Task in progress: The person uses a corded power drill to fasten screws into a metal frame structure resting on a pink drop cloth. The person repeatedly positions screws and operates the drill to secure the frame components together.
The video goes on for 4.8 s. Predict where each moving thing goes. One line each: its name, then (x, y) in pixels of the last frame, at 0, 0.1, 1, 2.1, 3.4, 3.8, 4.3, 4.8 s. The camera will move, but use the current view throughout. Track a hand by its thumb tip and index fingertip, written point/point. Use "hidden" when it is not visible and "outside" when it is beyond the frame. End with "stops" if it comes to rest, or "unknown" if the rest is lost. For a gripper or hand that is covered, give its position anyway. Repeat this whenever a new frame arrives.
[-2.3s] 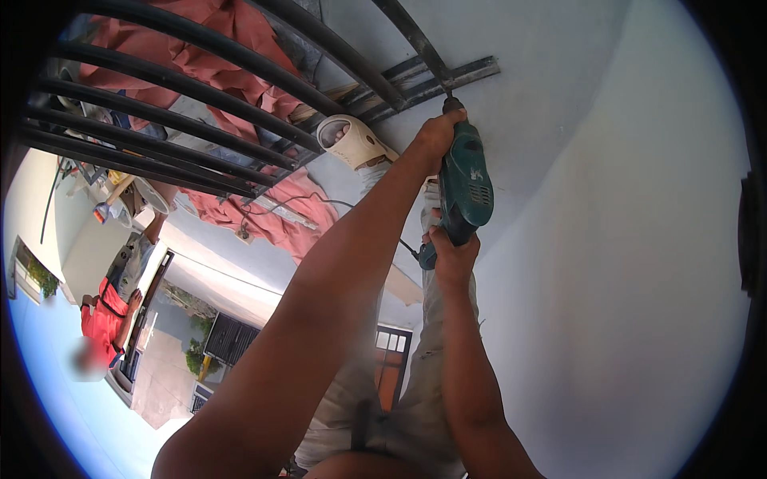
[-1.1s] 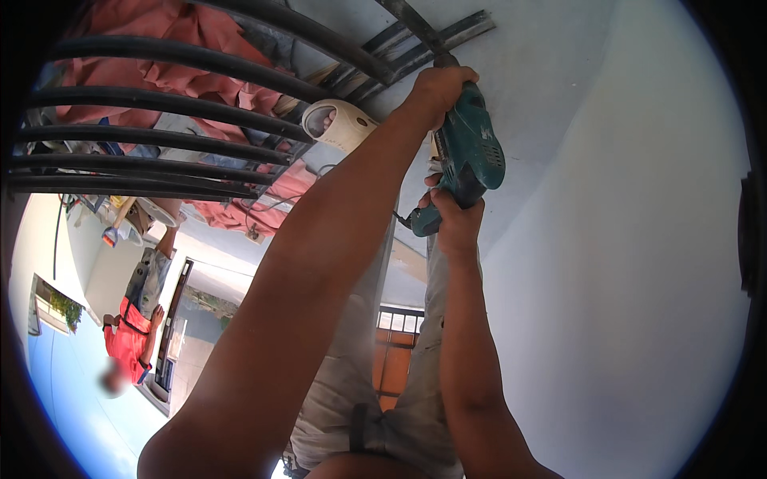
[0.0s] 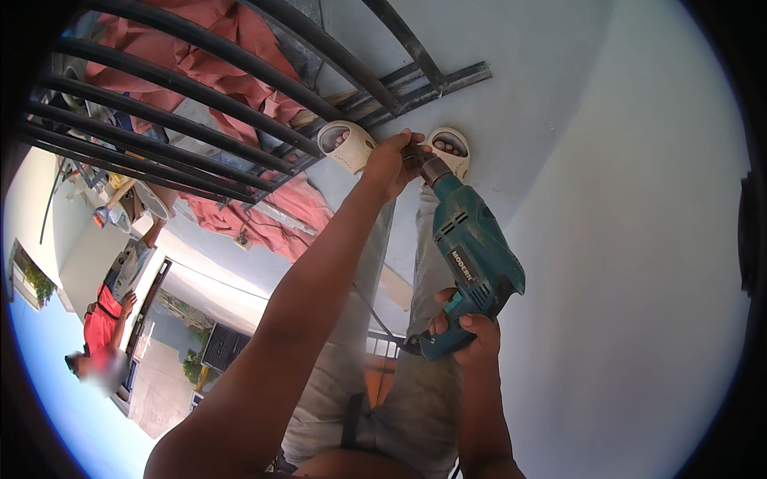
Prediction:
teal corded power drill: (475, 249) (472, 257) (450, 274) (409, 167) (423, 237) (443, 298) (414, 308) (337, 295)
left hand: (406, 132)/(421, 138) (397, 143)/(409, 150) (321, 183)/(328, 189) (396, 110)/(402, 124) (360, 140)/(369, 147) (350, 196)/(358, 204) (334, 221)/(341, 224) (237, 224)/(246, 225)
right hand: (468, 320)/(452, 284) (470, 330)/(453, 291) (471, 358)/(448, 311) (402, 219)/(410, 207) (412, 323)/(416, 278) (456, 387)/(448, 335) (425, 392)/(421, 348) (348, 372)/(352, 326)

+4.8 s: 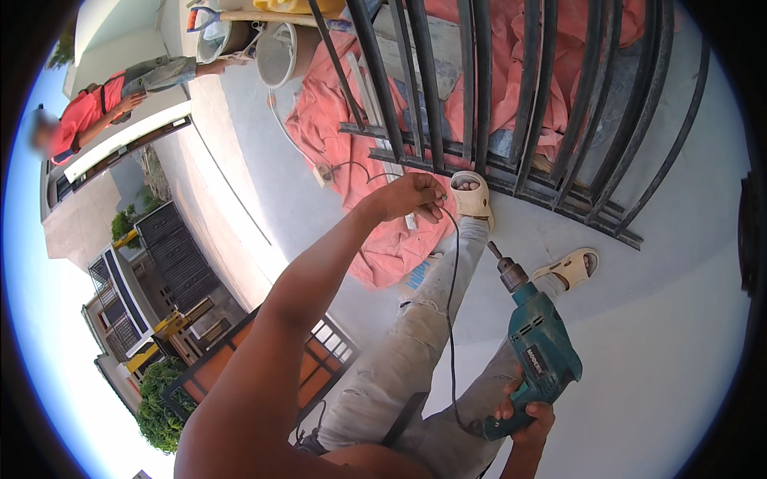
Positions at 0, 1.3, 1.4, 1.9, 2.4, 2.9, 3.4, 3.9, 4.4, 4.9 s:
teal corded power drill: (541, 341) (544, 251) (543, 251) (541, 249) (538, 252) (534, 250) (529, 248) (538, 274) (550, 315) (539, 311)
left hand: (440, 193)/(441, 199) (564, 208)/(557, 216) (564, 208)/(556, 217) (564, 207)/(556, 215) (560, 208)/(553, 217) (562, 215)/(552, 217) (558, 215)/(547, 218) (538, 204)/(538, 216) (505, 223)/(507, 230) (490, 223)/(490, 231)
right hand: (533, 406)/(523, 367) (515, 282)/(524, 273) (514, 281)/(523, 276) (512, 281)/(521, 274) (510, 283)/(520, 276) (506, 279)/(520, 267) (498, 276)/(511, 267) (507, 313)/(517, 298) (536, 374)/(533, 343) (532, 372)/(524, 340)

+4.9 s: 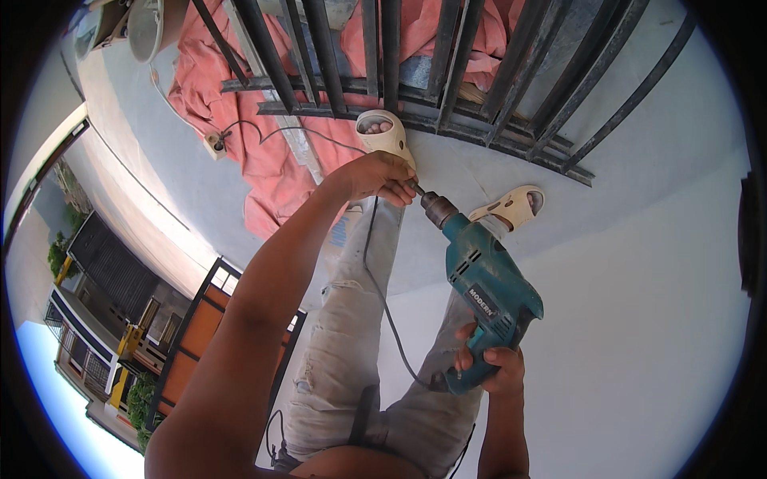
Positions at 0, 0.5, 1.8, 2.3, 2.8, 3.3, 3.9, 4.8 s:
teal corded power drill: (489, 278) (473, 280) (438, 252) (417, 210) (418, 182) (424, 187) (426, 187) (423, 194)
left hand: (411, 172)/(412, 181) (381, 182)/(378, 193) (145, 110)/(168, 116) (434, 154)/(426, 173) (441, 142)/(431, 147) (446, 147)/(436, 149) (450, 147)/(440, 148) (449, 155)/(436, 156)
right hand: (492, 353)/(475, 311) (482, 360)/(462, 316) (448, 348)/(431, 307) (406, 274)/(423, 240) (402, 234)/(433, 198) (409, 232)/(436, 202) (410, 228)/(432, 204) (406, 239)/(434, 209)

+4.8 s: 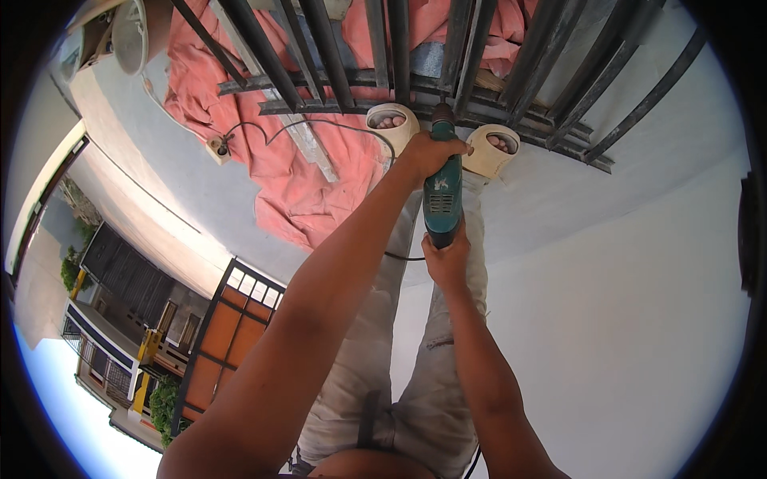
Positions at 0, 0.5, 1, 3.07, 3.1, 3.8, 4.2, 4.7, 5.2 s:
teal corded power drill: (442, 189) (490, 291) (447, 312) (520, 396) (520, 400) hidden hidden hidden hidden
left hand: (469, 148)/(454, 148) (381, 172)/(395, 170) (350, 208)/(362, 204) (186, 225)/(197, 215) (176, 223)/(186, 212) (437, 365)/(466, 345) (493, 451)/(462, 414) unknown
right hand: (427, 236)/(454, 204) (493, 376)/(478, 328) (460, 398)/(439, 346) (515, 412)/(524, 378) (511, 418)/(520, 383) unknown

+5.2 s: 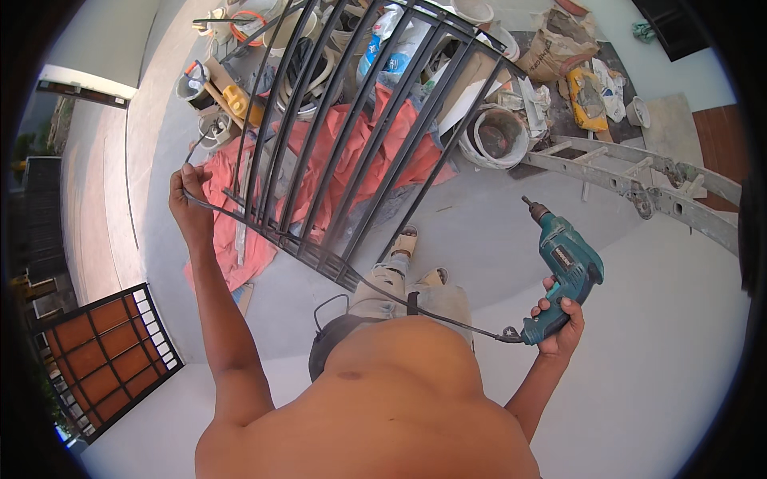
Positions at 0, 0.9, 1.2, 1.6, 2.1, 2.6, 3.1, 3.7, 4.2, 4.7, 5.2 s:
teal corded power drill: (568, 257) (532, 138) (511, 137) (525, 106) (516, 90) (521, 89) (518, 84) (519, 89) (521, 95) (513, 93) (515, 91)
left hand: (184, 166)/(199, 174) (444, 158)/(441, 168) (506, 101)/(514, 120) (525, 83)/(527, 97) (518, 71)/(521, 84) (518, 70)/(521, 83) (517, 66)/(520, 78) (518, 73)/(516, 86) (525, 79)/(520, 91) (517, 73)/(515, 86) (516, 72)/(514, 88)
right hand: (564, 300)/(558, 279) (536, 186)/(535, 169) (527, 177)/(532, 145) (529, 135)/(534, 117) (524, 115)/(527, 99) (528, 110)/(530, 96) (526, 104)/(528, 93) (518, 104)/(520, 100) (514, 107)/(512, 108) (505, 108)/(507, 109) (515, 105)/(518, 103)

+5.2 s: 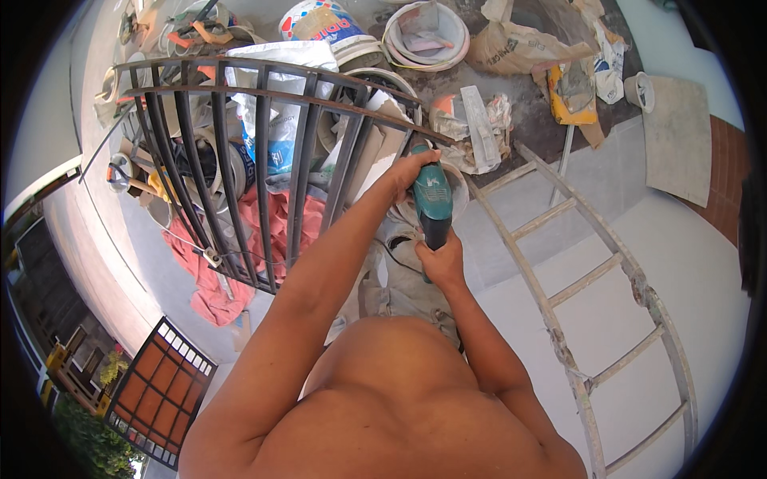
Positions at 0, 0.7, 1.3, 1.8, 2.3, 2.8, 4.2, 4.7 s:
teal corded power drill: (431, 195) (436, 275) (351, 334) (333, 340) (347, 323) (357, 287) (390, 190) (386, 181)
left hand: (439, 151)/(438, 167) (344, 202)/(354, 209) (303, 270)/(309, 271) (305, 278)/(315, 278) (179, 299)/(187, 281) (330, 266)/(357, 261) (392, 150)/(399, 162) (391, 138)/(395, 152)
right hand: (419, 242)/(430, 222) (455, 346)/(447, 320) (396, 390)/(393, 359) (382, 390)/(380, 362) (397, 374)/(392, 348) (377, 345)/(378, 325) (395, 244)/(408, 201) (392, 235)/(405, 192)

